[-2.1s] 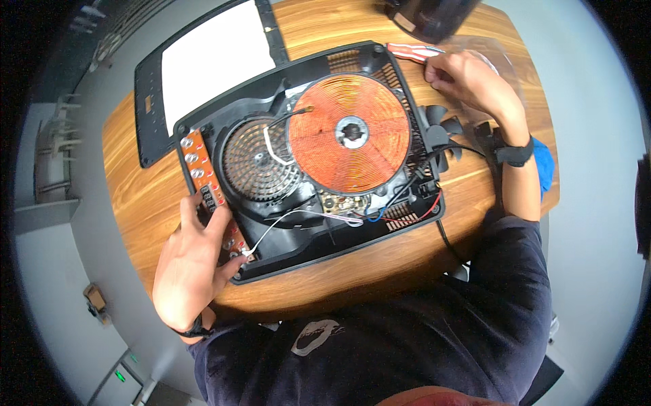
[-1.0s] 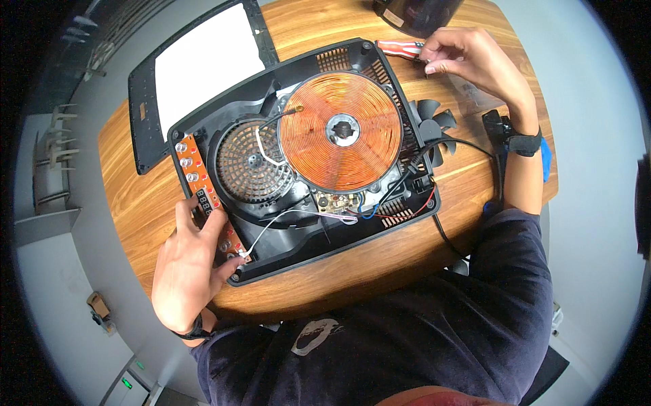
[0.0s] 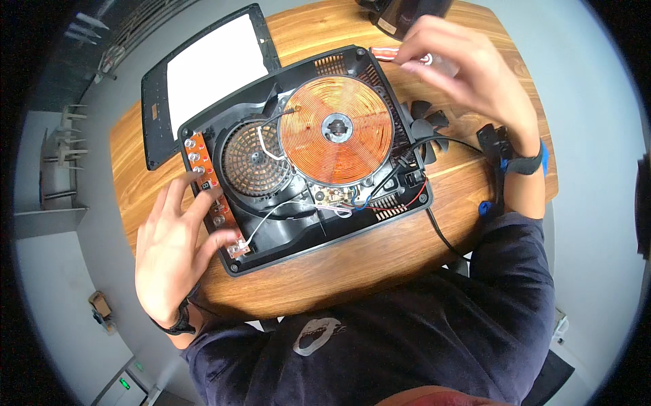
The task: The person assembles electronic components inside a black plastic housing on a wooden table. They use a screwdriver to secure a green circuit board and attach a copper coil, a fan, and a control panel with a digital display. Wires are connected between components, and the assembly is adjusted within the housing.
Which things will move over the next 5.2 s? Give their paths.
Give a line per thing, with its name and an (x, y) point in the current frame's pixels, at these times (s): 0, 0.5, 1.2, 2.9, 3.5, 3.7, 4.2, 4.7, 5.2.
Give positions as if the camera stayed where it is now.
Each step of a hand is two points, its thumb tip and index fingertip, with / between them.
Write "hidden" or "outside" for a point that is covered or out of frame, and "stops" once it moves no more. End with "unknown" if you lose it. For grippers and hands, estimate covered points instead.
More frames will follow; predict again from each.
red and white flag-pattern screwdriver: (382, 53) (382, 53) (382, 52) (326, 133) (321, 135) (321, 135) (321, 138) stops
small silver screw: (398, 64) (309, 164) (193, 156) (249, 165) stops
left hand: (235, 236)/(222, 191) (304, 170)/(302, 161) (189, 158)/(187, 156) (245, 180)/(234, 180) (245, 179)/(239, 177) (245, 179)/(238, 178) (246, 180)/(238, 178) (248, 178)/(226, 175) (245, 184)/(229, 158)
right hand: (406, 75)/(403, 61) (336, 176)/(327, 156) (399, 65)/(389, 49) (345, 142)/(346, 115) (337, 144)/(350, 119) (336, 145)/(348, 120) (337, 147)/(342, 119) (343, 152)/(329, 126) (337, 151)/(339, 125)

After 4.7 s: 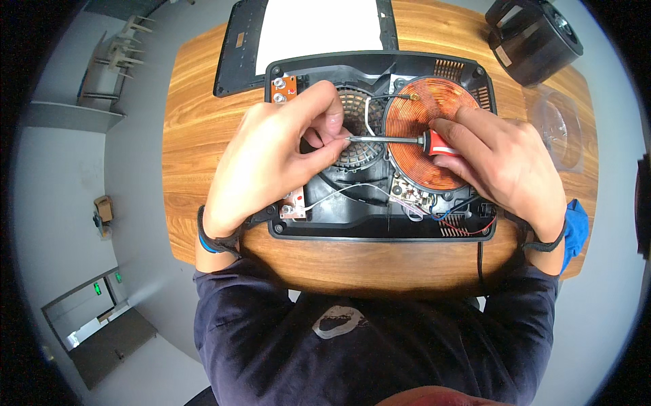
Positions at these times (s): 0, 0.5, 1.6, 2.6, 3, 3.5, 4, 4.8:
red and white flag-pattern screwdriver: (434, 143) (434, 140) (469, 110) (461, 114) (458, 113) (444, 109) (426, 104) (352, 51)
small silver screw: (349, 138) (348, 134) (388, 91) (381, 97) (377, 98) (365, 102) (350, 107) (295, 75)
left hand: (343, 143)/(324, 131) (335, 147)/(330, 114) (293, 151)/(292, 98) (298, 151)/(297, 100) (297, 151)/(297, 99) (300, 151)/(299, 99) (302, 151)/(300, 102) (302, 152)/(295, 113)
right hand: (446, 160)/(445, 130) (443, 156)/(454, 133) (475, 126)/(481, 103) (465, 129)/(479, 110) (462, 129)/(476, 110) (450, 126)/(468, 105) (433, 123)/(445, 94) (372, 48)/(356, 30)

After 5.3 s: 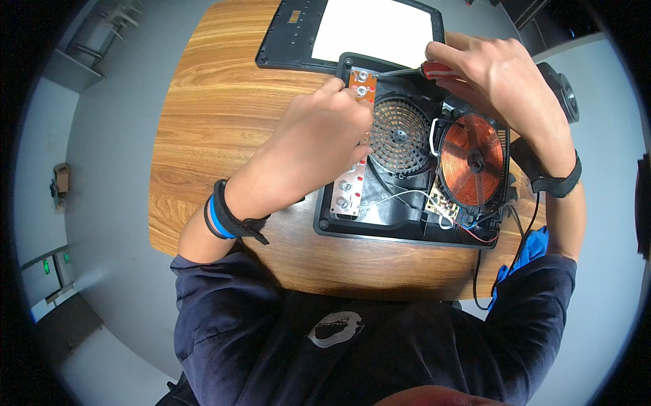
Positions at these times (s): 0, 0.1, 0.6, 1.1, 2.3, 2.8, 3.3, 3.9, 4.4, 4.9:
red and white flag-pattern screwdriver: (430, 70) (428, 68) (417, 63) (401, 37) (401, 31) (403, 39) (403, 40) (445, 6) (550, 131) (522, 135)
left hand: (355, 151)/(359, 116) (355, 151)/(359, 117) (360, 151)/(364, 115) (360, 152)/(365, 114) (358, 153)/(362, 114) (355, 151)/(357, 114) (359, 153)/(364, 112) (361, 151)/(366, 111) (351, 147)/(359, 99) (334, 145)/(348, 100)
right hand: (449, 75)/(440, 53) (448, 72)/(434, 50) (437, 64)/(428, 46) (424, 32)/(418, 1) (435, 19)/outside (402, 16)/outside (406, 31)/outside outside (548, 143)/(559, 145) (504, 146)/(515, 142)

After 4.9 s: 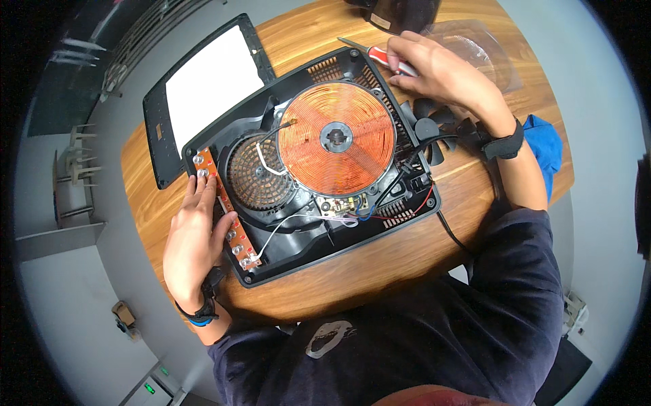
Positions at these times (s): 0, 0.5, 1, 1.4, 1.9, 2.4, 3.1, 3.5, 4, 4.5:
red and white flag-pattern screwdriver: (379, 56) (376, 68) (376, 68) (376, 68) (376, 68) (376, 68) (376, 68) (376, 68) (397, 62) (388, 27)
small silver screw: hidden hidden hidden hidden (364, 94) (346, 137) (274, 228) (240, 202) (233, 189) (236, 184)
left hand: (227, 215)/(211, 178) (227, 219)/(211, 177) (224, 218)/(209, 175) (224, 219)/(209, 175) (226, 217)/(211, 176) (227, 228)/(216, 189) (274, 231)/(269, 221) (235, 211)/(237, 199) (227, 198)/(225, 189) (230, 194)/(229, 185)
right hand: (396, 75)/(402, 60) (426, 62)/(427, 60) (418, 81)/(421, 75) (378, 82)/(389, 69) (372, 98)/(357, 87) (361, 133)/(348, 128) (290, 233)/(275, 223) (373, 70)/(369, 52) (404, 77)/(388, 53) (413, 37)/(417, 22)

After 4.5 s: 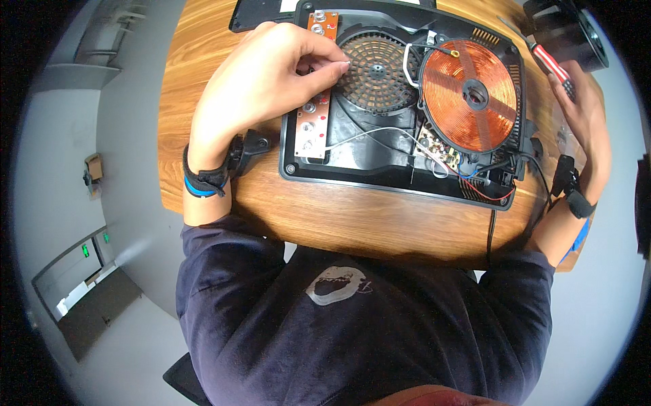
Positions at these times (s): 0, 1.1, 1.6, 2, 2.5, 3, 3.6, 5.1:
red and white flag-pattern screwdriver: (542, 55) (457, 94) (456, 93) (454, 93) (453, 95) (451, 97) (447, 101) (453, 99)
small silver screw: (349, 64) (363, 86) (363, 87) (362, 87) (361, 88) (361, 90) (359, 95) (372, 93)
left hand: (338, 69)/(337, 61) (347, 92)/(347, 81) (349, 92)/(346, 82) (346, 93)/(346, 82) (349, 94)/(344, 86) (350, 95)/(344, 86) (349, 99)/(350, 88) (330, 84)/(337, 68)
right hand: (553, 77)/(560, 70) (486, 117)/(492, 84) (485, 117)/(491, 84) (483, 118)/(491, 84) (484, 119)/(491, 85) (479, 121)/(490, 91) (477, 125)/(491, 98) (480, 122)/(488, 91)

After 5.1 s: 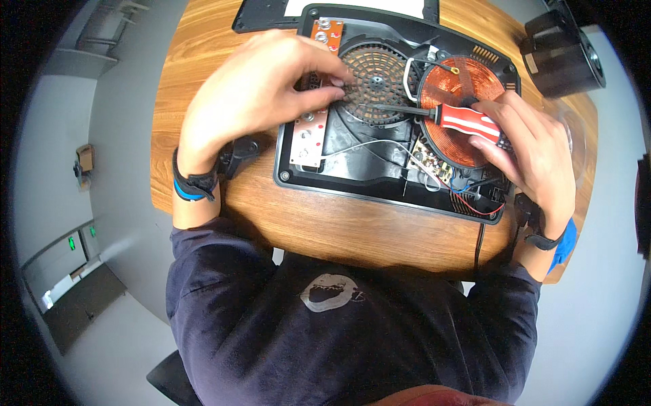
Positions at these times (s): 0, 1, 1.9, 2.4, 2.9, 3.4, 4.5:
red and white flag-pattern screwdriver: (452, 117) (364, 157) (354, 148) (322, 152) (276, 157) (266, 159) (278, 158)
small silver screw: (373, 106) (290, 169) (290, 163) (275, 167) (248, 178) (240, 183) (247, 180)
orange control panel board with digital display: (316, 87) (323, 92) (304, 101) stops
left hand: (333, 94)/(341, 79) (307, 117)/(299, 95) (308, 124)/(306, 95) (310, 120)/(312, 91) (308, 117)/(318, 92) (307, 116)/(325, 92) (312, 119)/(325, 98)
right hand: (476, 140)/(486, 110) (419, 172)/(391, 129) (421, 154)/(379, 120) (395, 162)/(341, 137) (317, 166)/(276, 118) (297, 191)/(273, 105) (313, 169)/(289, 127)

